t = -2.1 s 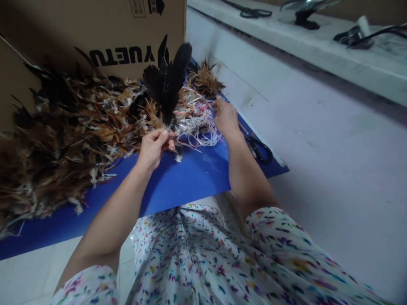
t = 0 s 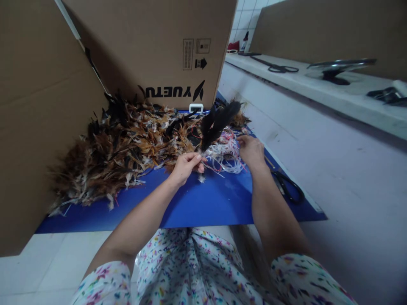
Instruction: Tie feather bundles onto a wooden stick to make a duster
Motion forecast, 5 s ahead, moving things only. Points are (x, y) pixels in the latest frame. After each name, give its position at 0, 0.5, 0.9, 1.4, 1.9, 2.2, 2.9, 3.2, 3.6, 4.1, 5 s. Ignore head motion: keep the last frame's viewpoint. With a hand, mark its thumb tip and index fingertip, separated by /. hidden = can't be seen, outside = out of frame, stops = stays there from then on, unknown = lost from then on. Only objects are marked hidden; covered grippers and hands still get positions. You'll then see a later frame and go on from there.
black feather bundle: (214, 126) (218, 127) (217, 125) (217, 126) (218, 126) (212, 124) (210, 123) (204, 119) (199, 114) (198, 114) (195, 114)
left hand: (205, 155)/(204, 161) (206, 157)/(205, 163) (206, 156)/(205, 162) (207, 156)/(205, 162) (207, 157)/(205, 162) (206, 155)/(203, 160) (205, 155)/(200, 159) (203, 153)/(199, 156) (199, 149)/(195, 153) (199, 147)/(195, 153) (196, 145)/(193, 151)
right hand: (242, 143)/(236, 140) (244, 143)/(237, 140) (243, 143)/(237, 140) (244, 143)/(239, 140) (240, 146)/(237, 142) (239, 147)/(234, 144) (246, 141)/(239, 137) (241, 142)/(234, 137) (241, 139)/(236, 137) (230, 142)/(222, 140) (236, 138)/(233, 136)

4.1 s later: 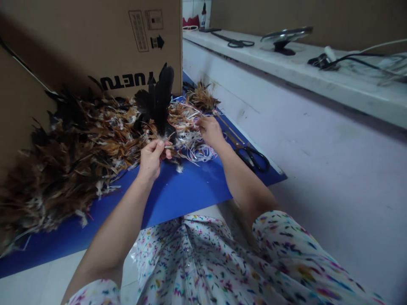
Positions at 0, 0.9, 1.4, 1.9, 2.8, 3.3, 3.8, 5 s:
black feather bundle: (158, 103) (155, 103) (156, 102) (157, 103) (171, 110) (180, 118) (169, 113) (170, 113)
left hand: (167, 139)/(166, 145) (163, 137)/(164, 144) (164, 137)/(164, 144) (165, 138)/(165, 144) (178, 143)/(176, 151) (181, 146)/(180, 154) (175, 143)/(175, 149) (175, 142)/(175, 150)
right hand: (202, 127)/(194, 127) (206, 123)/(203, 121) (210, 117)/(208, 116) (206, 118)/(208, 115) (189, 135)/(191, 125) (177, 143)/(181, 137) (189, 130)/(193, 126) (181, 144)/(180, 144)

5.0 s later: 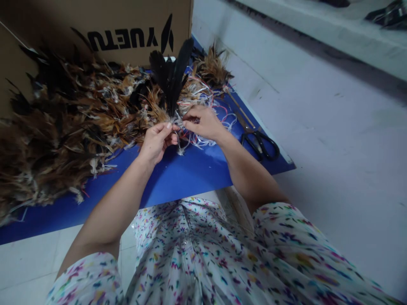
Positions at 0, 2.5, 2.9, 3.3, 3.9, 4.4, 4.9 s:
black feather bundle: (172, 81) hidden (151, 55) (154, 56) (159, 57) stops
right hand: (184, 123)/(182, 124) (215, 126)/(216, 126) (219, 113)/(219, 114) (219, 98)/(218, 93) (220, 114)/(215, 113) (228, 104)/(223, 107) (223, 100)/(219, 101)

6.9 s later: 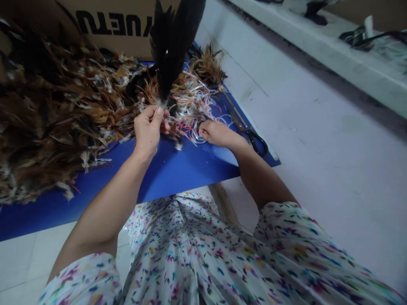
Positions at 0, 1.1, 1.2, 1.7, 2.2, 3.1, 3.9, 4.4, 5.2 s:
black feather bundle: (170, 49) (167, 52) (166, 55) (162, 60) (157, 55) (157, 61) (143, 47) (152, 56) (162, 75)
white plastic tying string: hidden (211, 94) (205, 97) (181, 107) (190, 97) (190, 102) (174, 116) (172, 114) hidden
left hand: (163, 105)/(166, 114) (169, 104)/(168, 117) (172, 105)/(170, 118) (180, 110)/(176, 123) (171, 106)/(169, 119) (167, 108)/(165, 118) (159, 98)/(157, 112) (163, 102)/(161, 115) (169, 112)/(167, 122)
right hand: (203, 134)/(200, 137) (212, 86)/(222, 94) (205, 88)/(215, 94) (175, 98)/(189, 96) (212, 71)/(219, 71) (221, 75)/(222, 77) (188, 125)/(188, 125) (199, 99)/(194, 100) (195, 101)/(192, 103)

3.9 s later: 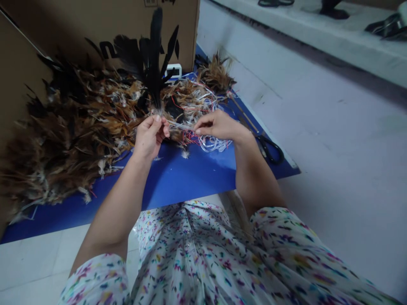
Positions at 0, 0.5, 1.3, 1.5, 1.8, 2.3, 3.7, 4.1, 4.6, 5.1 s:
black feather bundle: (149, 68) (158, 74) (168, 89) (165, 89) (165, 90) (166, 90) (167, 89) (169, 89) (172, 90) (173, 89)
tangle of white and pink strings: (209, 136) (209, 136) (209, 136) (209, 136) (208, 122) (207, 112) (210, 128) (207, 123) (211, 124) (211, 127)
left hand: (165, 110)/(164, 122) (169, 113)/(168, 125) (174, 121)/(174, 131) (172, 120)/(172, 129) (172, 119)/(172, 129) (173, 120)/(174, 129) stops
right hand: (194, 133)/(194, 132) (205, 107)/(201, 108) (203, 108)/(199, 110) (203, 102)/(201, 106) (209, 90)/(207, 94) (210, 79)/(214, 73) (206, 96)/(203, 98) (207, 82)/(205, 83) (221, 96)/(217, 95) (217, 101)/(214, 102)

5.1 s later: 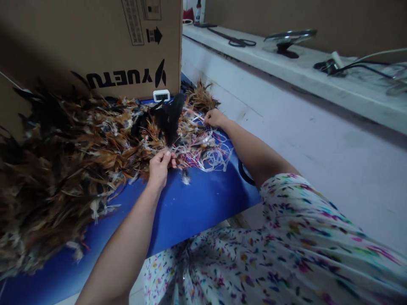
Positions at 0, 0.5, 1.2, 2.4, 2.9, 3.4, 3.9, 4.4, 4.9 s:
black feather bundle: (169, 119) (169, 119) (170, 120) (173, 112) (172, 112) (177, 116) (182, 121) (184, 122) (181, 120)
tangle of white and pink strings: (205, 147) (205, 145) (205, 147) (201, 146) (202, 148) (209, 153) (219, 140) stops
left hand: (174, 150)/(174, 156) (174, 149)/(174, 156) (174, 150)/(173, 156) (172, 151)/(171, 156) (173, 152)/(171, 158) (184, 157)/(179, 162) (189, 160)/(184, 163) (187, 159)/(183, 163) (185, 158)/(180, 162)
right hand: (207, 122)/(204, 123) (212, 121)/(210, 124) (209, 133)/(209, 133) (214, 136)/(206, 134) (208, 127)/(209, 132) (207, 128)/(207, 134) (186, 156)/(183, 162) (191, 149)/(187, 152) (222, 133)/(215, 132)

